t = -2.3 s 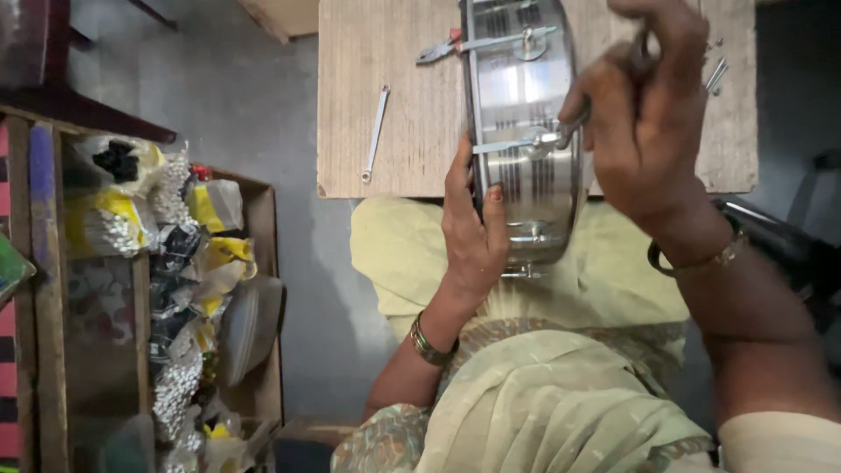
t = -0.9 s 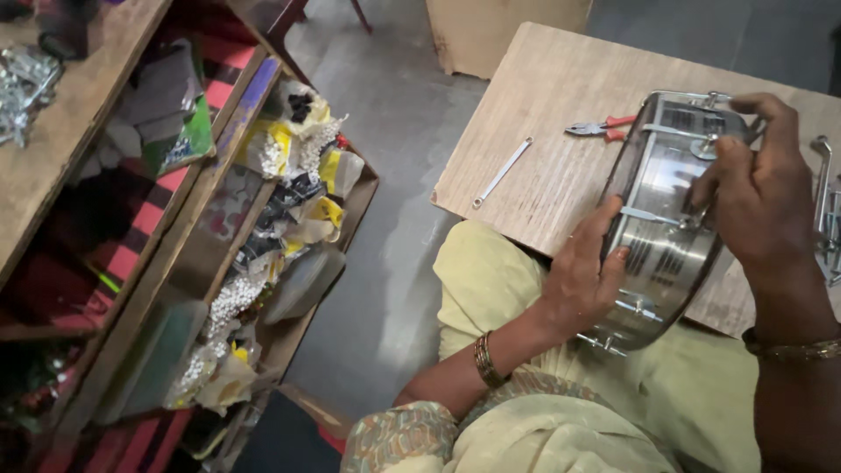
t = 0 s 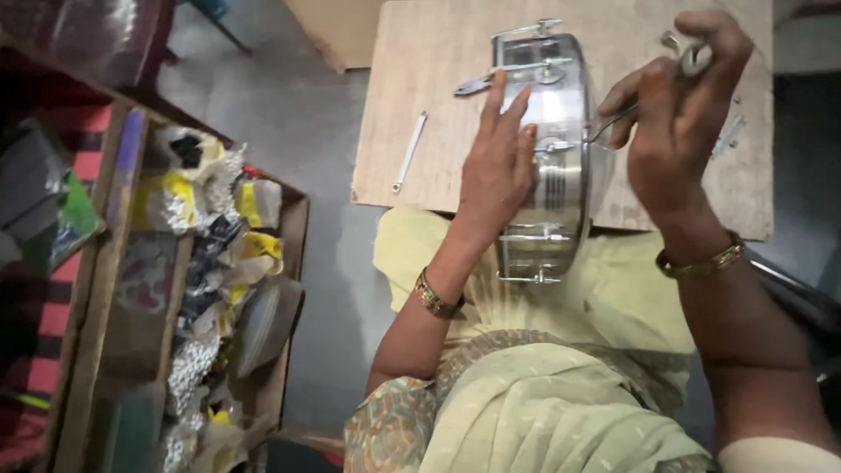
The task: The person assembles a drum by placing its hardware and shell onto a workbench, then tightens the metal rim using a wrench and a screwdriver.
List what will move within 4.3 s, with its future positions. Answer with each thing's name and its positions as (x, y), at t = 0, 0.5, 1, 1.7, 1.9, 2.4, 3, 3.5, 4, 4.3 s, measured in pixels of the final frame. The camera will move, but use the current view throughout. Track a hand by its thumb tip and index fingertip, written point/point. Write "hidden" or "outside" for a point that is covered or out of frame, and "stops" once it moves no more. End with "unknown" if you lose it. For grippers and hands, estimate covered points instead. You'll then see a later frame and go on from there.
steel drum with tension rods: (549, 155) (547, 141) (552, 159) (537, 144) (538, 147) (552, 168) (561, 173) (572, 189) (576, 160) (579, 152)
open-ended wrench: (637, 100) (585, 129) (583, 94) (558, 97) (560, 98) (581, 201) hidden hidden hidden hidden
left hand: (529, 128)/(526, 88) (533, 124)/(534, 87) (544, 134)/(543, 98) (524, 125)/(521, 88) (524, 129)/(522, 91) (524, 133)/(492, 78) (517, 170)/(475, 118) (528, 195)/(493, 143) (517, 197)/(490, 140) (519, 207)/(497, 154)
right hand: (643, 77)/(662, 49) (587, 113)/(606, 82) (581, 51)/(579, 22) (555, 78)/(568, 37) (561, 88)/(574, 49) (576, 198)/(601, 175) (633, 171)/(624, 162) (589, 150)/(569, 151) (597, 133)/(582, 139) (606, 117)/(593, 126)

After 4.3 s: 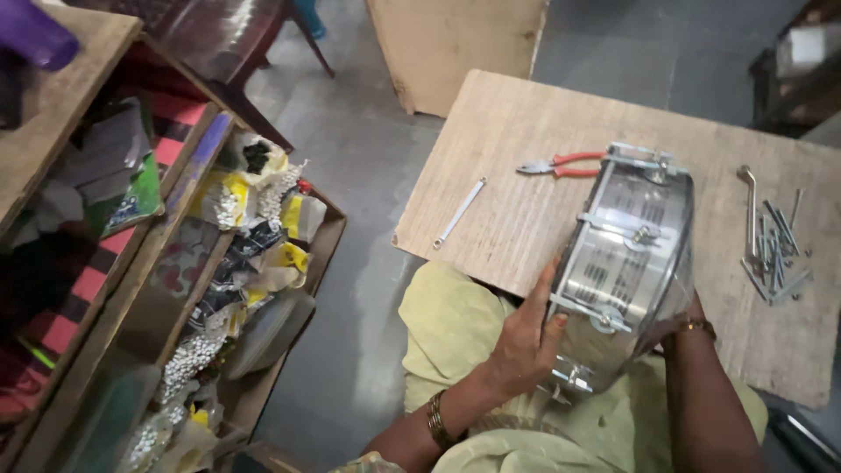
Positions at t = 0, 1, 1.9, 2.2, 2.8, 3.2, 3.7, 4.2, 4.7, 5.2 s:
steel drum with tension rods: (620, 265) (578, 249) (606, 255) (606, 255) (591, 257) (591, 258) (593, 258) (588, 255) (582, 253) (602, 257)
open-ended wrench: hidden (681, 309) (646, 260) (639, 332) (689, 328) (647, 273) (637, 337) (693, 327) (641, 278) (657, 317)
left hand: (558, 313)/(547, 259) (536, 268)/(516, 220) (555, 293)/(543, 239) (554, 292)/(541, 239) (546, 297)/(529, 247) (554, 304)/(542, 252) (553, 303)/(538, 251) (544, 301)/(526, 251) (542, 300)/(524, 249) (555, 308)/(541, 256)
right hand: (650, 233)/(634, 237) (722, 298)/(735, 284) (676, 226)/(682, 211) (631, 324)/(646, 321) (678, 310)/(696, 295) (649, 251)/(661, 226) (641, 319)/(658, 311) (695, 310)/(720, 298) (655, 248)/(659, 221) (651, 304)/(670, 292)

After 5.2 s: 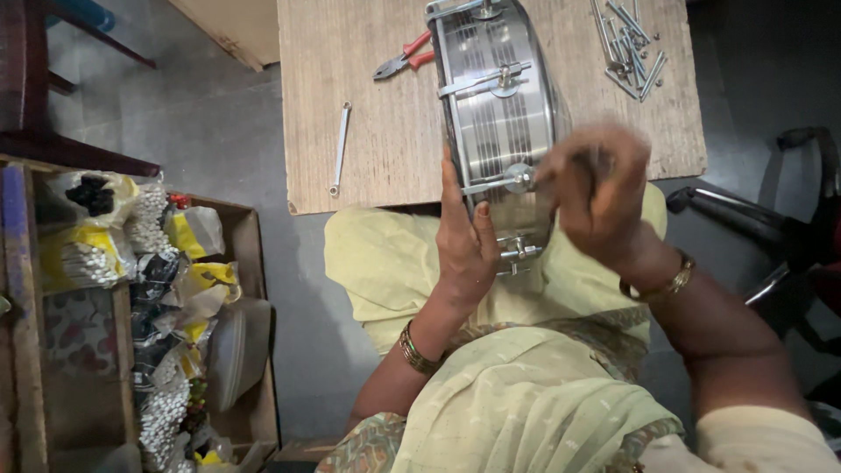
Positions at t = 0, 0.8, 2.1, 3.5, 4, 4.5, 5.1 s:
steel drum with tension rods: (499, 131) (497, 131) (504, 136) (495, 136) (492, 138) (483, 156) (496, 154)
open-ended wrench: (568, 168) (558, 147) (560, 196) (548, 179) (560, 109) (555, 169) (545, 190)
left hand: (477, 204)/(441, 159) (484, 201)/(450, 155) (487, 202)/(455, 156) (481, 196)/(443, 152) (483, 201)/(444, 159) (465, 168)/(417, 117) (477, 197)/(443, 145)
right hand: (558, 158)/(570, 138) (549, 129)/(561, 103) (560, 187)/(581, 179) (557, 174)/(575, 161) (550, 81)/(556, 54) (544, 166)/(552, 142) (559, 176)/(580, 165)

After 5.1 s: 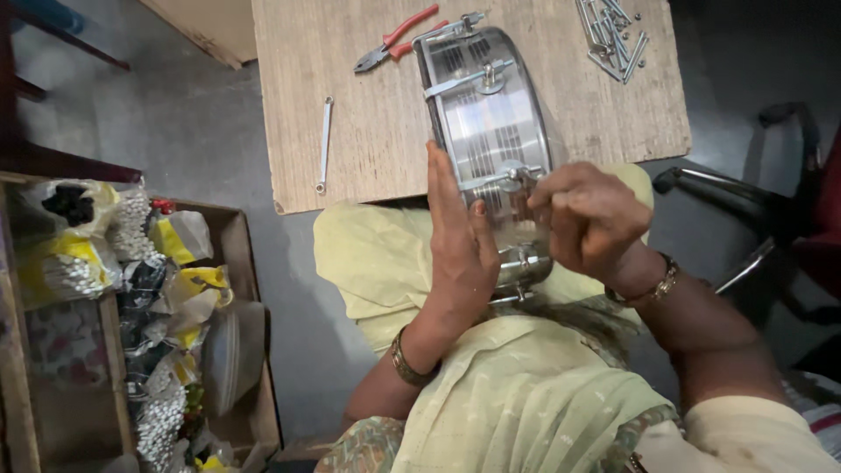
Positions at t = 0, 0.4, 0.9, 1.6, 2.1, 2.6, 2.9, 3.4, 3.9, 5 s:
open-ended wrench: (545, 200) (551, 116) (545, 132) (528, 134) (559, 199) (577, 221) (525, 137) (556, 211) (597, 210) (604, 122)
left hand: (475, 204)/(438, 152) (486, 215)/(453, 164) (484, 216)/(448, 166) (476, 218)/(439, 170) (479, 223)/(445, 174) (480, 219)/(446, 171) (481, 223)/(448, 175) (485, 225)/(451, 176) (479, 225)/(448, 177) (486, 224)/(456, 174)
right hand: (559, 184)/(581, 175) (552, 81)/(555, 54) (535, 108)/(536, 75) (521, 101)/(516, 65) (543, 185)/(551, 184) (568, 202)/(584, 187) (516, 110)/(509, 75) (546, 189)/(556, 170) (584, 185)/(607, 172) (592, 123)/(597, 75)

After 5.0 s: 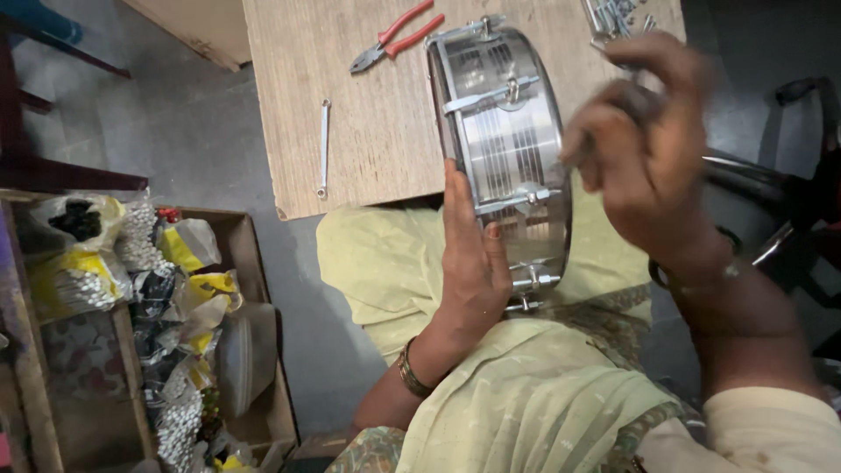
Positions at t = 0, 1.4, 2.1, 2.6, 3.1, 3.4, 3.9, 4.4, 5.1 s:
steel drum with tension rods: (507, 164) (518, 168) (497, 167) (521, 184) (560, 172) (525, 153) (514, 164) stops
open-ended wrench: (611, 116) (570, 205) (556, 165) (591, 176) (624, 188) (643, 194) (579, 163) (585, 233) (601, 188)
left hand: (489, 223)/(457, 173) (481, 144)/(457, 75) (470, 145)/(437, 84) (538, 140)/(507, 81) (549, 151)/(514, 84) (506, 139)/(473, 75) (493, 148)/(461, 84) (489, 151)/(460, 86) (483, 158)/(458, 87)
right hand: (598, 117)/(604, 67) (550, 191)/(562, 170) (546, 152)/(550, 117) unknown

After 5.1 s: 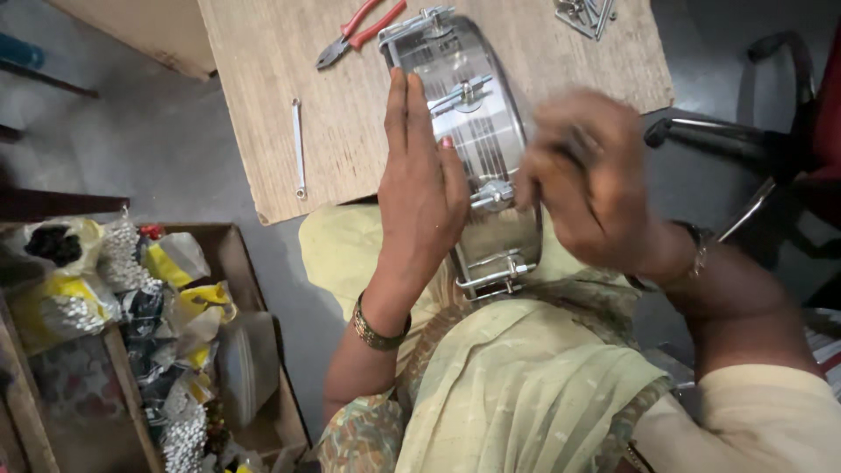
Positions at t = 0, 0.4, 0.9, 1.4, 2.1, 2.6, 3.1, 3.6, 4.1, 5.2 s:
steel drum with tension rods: (476, 151) (477, 144) (475, 165) (488, 153) (482, 136) (488, 102) (456, 104) (458, 106) (460, 99) (456, 107)
open-ended wrench: (555, 160) (529, 197) (590, 107) hidden hidden hidden (643, 45) (537, 91) (527, 75) (477, 39)
left hand: (443, 142)/(410, 71) (445, 138)/(413, 72) (447, 149)/(397, 83) (437, 145)/(380, 97) (423, 161)/(375, 113) (453, 149)/(437, 98) (418, 116)/(426, 88) (427, 119)/(360, 75) (438, 118)/(382, 75) (431, 127)/(389, 102)
right hand: (540, 154)/(545, 116) (523, 184)/(530, 174) (590, 67)/(585, 13) (537, 136)/(533, 146) (506, 114)/(488, 130) (520, 75)/(501, 90) (658, 20)/outside (537, 85)/(553, 52) (515, 59)/(525, 46) outside

